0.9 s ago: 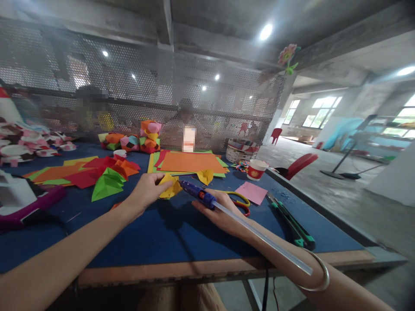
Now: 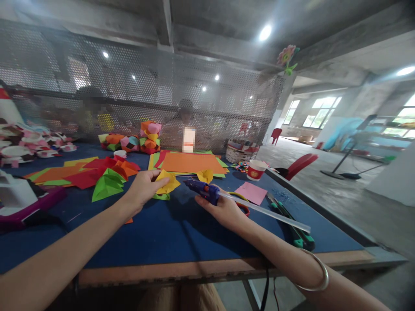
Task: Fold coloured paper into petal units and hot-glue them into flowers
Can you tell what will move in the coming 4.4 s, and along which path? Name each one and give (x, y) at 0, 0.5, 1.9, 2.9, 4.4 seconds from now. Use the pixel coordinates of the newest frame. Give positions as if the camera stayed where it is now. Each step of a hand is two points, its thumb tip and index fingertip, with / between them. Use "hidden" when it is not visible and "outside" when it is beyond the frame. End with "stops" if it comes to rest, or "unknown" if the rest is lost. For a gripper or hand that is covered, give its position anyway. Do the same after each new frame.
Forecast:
blue hot glue gun: (204, 190) (203, 188) (195, 203) (195, 209) (195, 209)
yellow folded paper petal unit: (167, 182) (169, 184) (167, 183) (175, 195) (174, 193)
left hand: (179, 179)/(173, 177) (181, 181)/(174, 180) (176, 179)/(174, 177) (191, 194)/(182, 193) (185, 188)/(181, 190)
right hand: (197, 196)/(197, 194) (205, 203)/(207, 199) (215, 213)/(212, 211) (179, 189)/(185, 191) (186, 183)/(184, 192)

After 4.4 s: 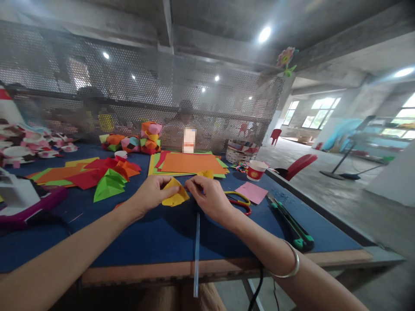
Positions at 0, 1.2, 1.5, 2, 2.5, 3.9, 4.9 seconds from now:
left hand: (186, 189)/(182, 190) (186, 182)/(180, 190) (183, 182)/(179, 185) (180, 183)/(178, 183) (178, 180)/(173, 179) (189, 191)/(184, 194) (183, 182)/(177, 185)
right hand: (187, 183)/(185, 192) (185, 189)/(184, 195) (185, 185)/(190, 199) (182, 192)/(188, 199) (186, 193)/(189, 198) (187, 186)/(187, 192) (184, 193)/(180, 193)

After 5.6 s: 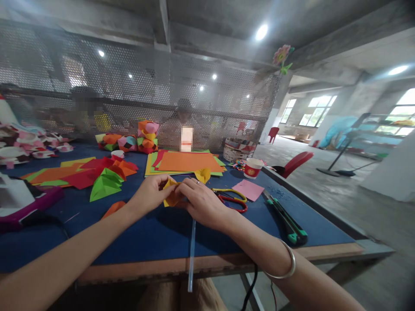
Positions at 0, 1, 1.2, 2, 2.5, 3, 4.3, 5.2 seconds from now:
blue hot glue gun: (193, 218) (193, 218) (198, 198) (203, 166) (193, 182) (190, 187) stops
yellow folded paper petal unit: (172, 194) (171, 186) (171, 187) (169, 186) (165, 182) stops
left hand: (182, 186)/(176, 189) (180, 182)/(174, 182) (179, 181)/(173, 184) (173, 179)/(171, 181) (175, 178)/(167, 180) (172, 177)/(169, 179) stops
right hand: (182, 199)/(177, 200) (191, 185)/(182, 184) (214, 193)/(208, 190) (196, 176)/(198, 178) (186, 191)/(190, 193) (184, 194)/(190, 196) (184, 194)/(192, 198) (185, 193)/(193, 198)

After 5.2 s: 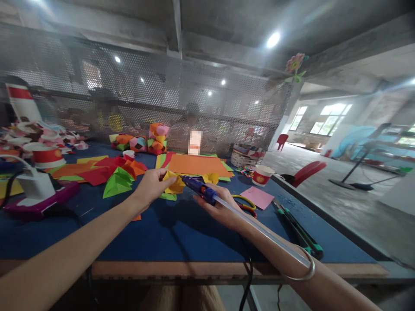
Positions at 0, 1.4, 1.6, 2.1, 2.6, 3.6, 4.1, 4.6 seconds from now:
blue hot glue gun: (202, 189) (212, 176) (210, 178) stops
yellow folded paper petal unit: (174, 183) (187, 203) (188, 203) (188, 204) (187, 204) (186, 196) (186, 202) (180, 197)
left hand: (181, 178)/(178, 178) (199, 198)/(193, 198) (197, 198)/(192, 199) (196, 201)/(192, 203) (194, 199)/(191, 200) (195, 191)/(190, 190) (195, 192)/(190, 195) (185, 185)/(180, 192)
right hand: (195, 196)/(202, 201) (195, 192)/(202, 193) (191, 196)/(200, 196) (191, 196)/(200, 197) (194, 187)/(200, 194) (193, 198)/(201, 198) (193, 197)/(201, 199) (192, 189)/(201, 196)

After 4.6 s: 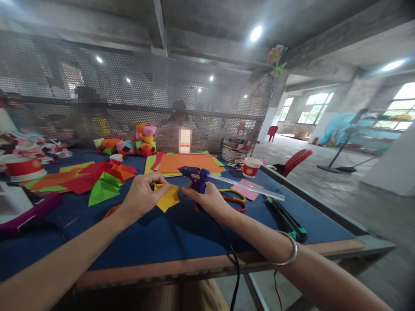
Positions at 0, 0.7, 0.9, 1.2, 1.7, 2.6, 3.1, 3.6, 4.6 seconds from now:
blue hot glue gun: (196, 176) (194, 178) (195, 177) (197, 176) (197, 176) (188, 186) stops
yellow folded paper petal unit: (167, 197) (172, 190) (177, 192) (178, 198) (178, 199) (163, 186) (165, 189) stops
left hand: (172, 184)/(168, 192) (176, 182)/(169, 185) (175, 187)/(171, 186) (179, 196)/(182, 187) (186, 193)/(183, 194) (168, 183)/(166, 182) (169, 183)/(168, 184) stops
right hand: (179, 188)/(189, 194) (173, 199)/(181, 196) (182, 197)/(189, 196) (187, 193)/(189, 190) (186, 191)/(189, 190) (179, 194)/(182, 199) (179, 196)/(181, 198) stops

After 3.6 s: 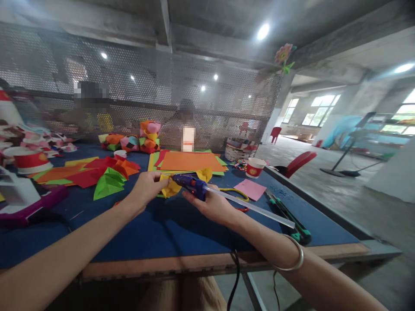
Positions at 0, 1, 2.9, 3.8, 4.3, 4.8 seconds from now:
blue hot glue gun: (192, 185) (192, 185) (204, 175) (200, 176) stops
yellow folded paper petal unit: (170, 187) (170, 186) (172, 185) (181, 203) stops
left hand: (174, 180)/(172, 182) (175, 181)/(172, 183) (180, 181)/(172, 182) (186, 196)/(184, 200) (183, 199)/(182, 202) (186, 200)/(187, 199)
right hand: (183, 193)/(185, 195) (183, 193)/(183, 193) (190, 182)/(193, 186) (181, 196)/(192, 193) (181, 197)/(191, 194) (184, 194)/(190, 192)

